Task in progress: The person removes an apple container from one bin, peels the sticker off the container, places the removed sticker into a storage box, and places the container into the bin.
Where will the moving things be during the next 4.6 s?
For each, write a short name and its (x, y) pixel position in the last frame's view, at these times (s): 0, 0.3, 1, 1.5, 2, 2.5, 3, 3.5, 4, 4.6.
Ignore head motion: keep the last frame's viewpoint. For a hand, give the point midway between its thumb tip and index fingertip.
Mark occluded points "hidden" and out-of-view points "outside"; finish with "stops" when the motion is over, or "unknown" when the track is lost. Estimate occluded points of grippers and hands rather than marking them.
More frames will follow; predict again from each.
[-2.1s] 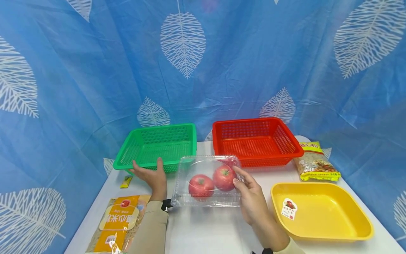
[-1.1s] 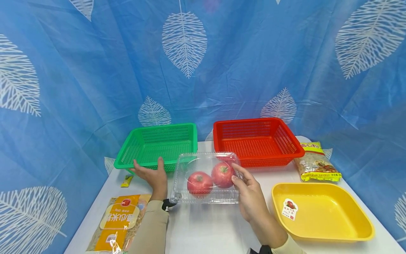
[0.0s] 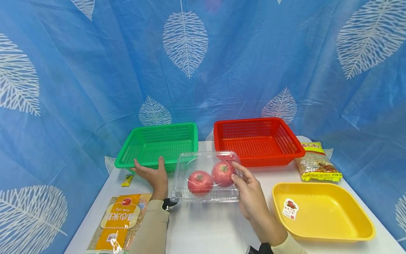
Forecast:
clear plastic container with two apples: (207, 177) (206, 176) (207, 175) (206, 173) (205, 171) (202, 169) (201, 166) (199, 162) (199, 157) (198, 153)
right hand: (234, 169) (234, 168) (233, 166) (232, 165) (231, 162) (228, 160) (227, 157) (224, 153) (225, 149) (223, 145)

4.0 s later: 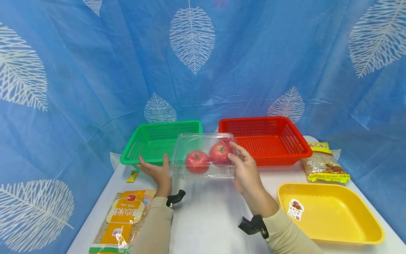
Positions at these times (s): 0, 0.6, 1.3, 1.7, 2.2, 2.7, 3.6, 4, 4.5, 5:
clear plastic container with two apples: (204, 156) (203, 152) (201, 150) (199, 149) (198, 148) (197, 148) (195, 146) (193, 145) (190, 144) (189, 144)
right hand: (231, 148) (229, 144) (227, 141) (225, 140) (223, 139) (221, 138) (219, 136) (216, 134) (213, 134) (212, 133)

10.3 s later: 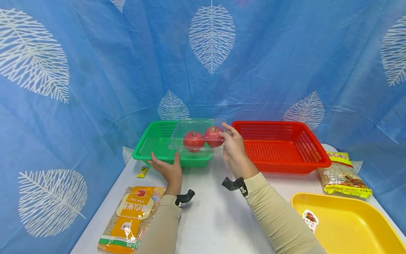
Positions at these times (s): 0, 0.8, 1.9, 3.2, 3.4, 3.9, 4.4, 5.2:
clear plastic container with two apples: (199, 138) (198, 138) (195, 137) (192, 136) stops
right hand: (222, 128) (220, 127) (217, 126) (215, 125) (215, 125) (214, 125) stops

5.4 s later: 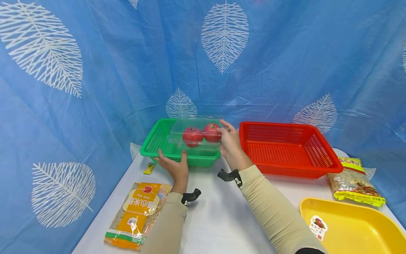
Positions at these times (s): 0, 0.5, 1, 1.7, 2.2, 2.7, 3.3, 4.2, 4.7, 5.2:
clear plastic container with two apples: (197, 134) (195, 134) (195, 134) (194, 133) (192, 134) (191, 135) (189, 136) (187, 137) stops
right hand: (220, 124) (218, 123) (218, 123) (216, 123) (214, 124) (212, 125) (210, 127) (206, 128) stops

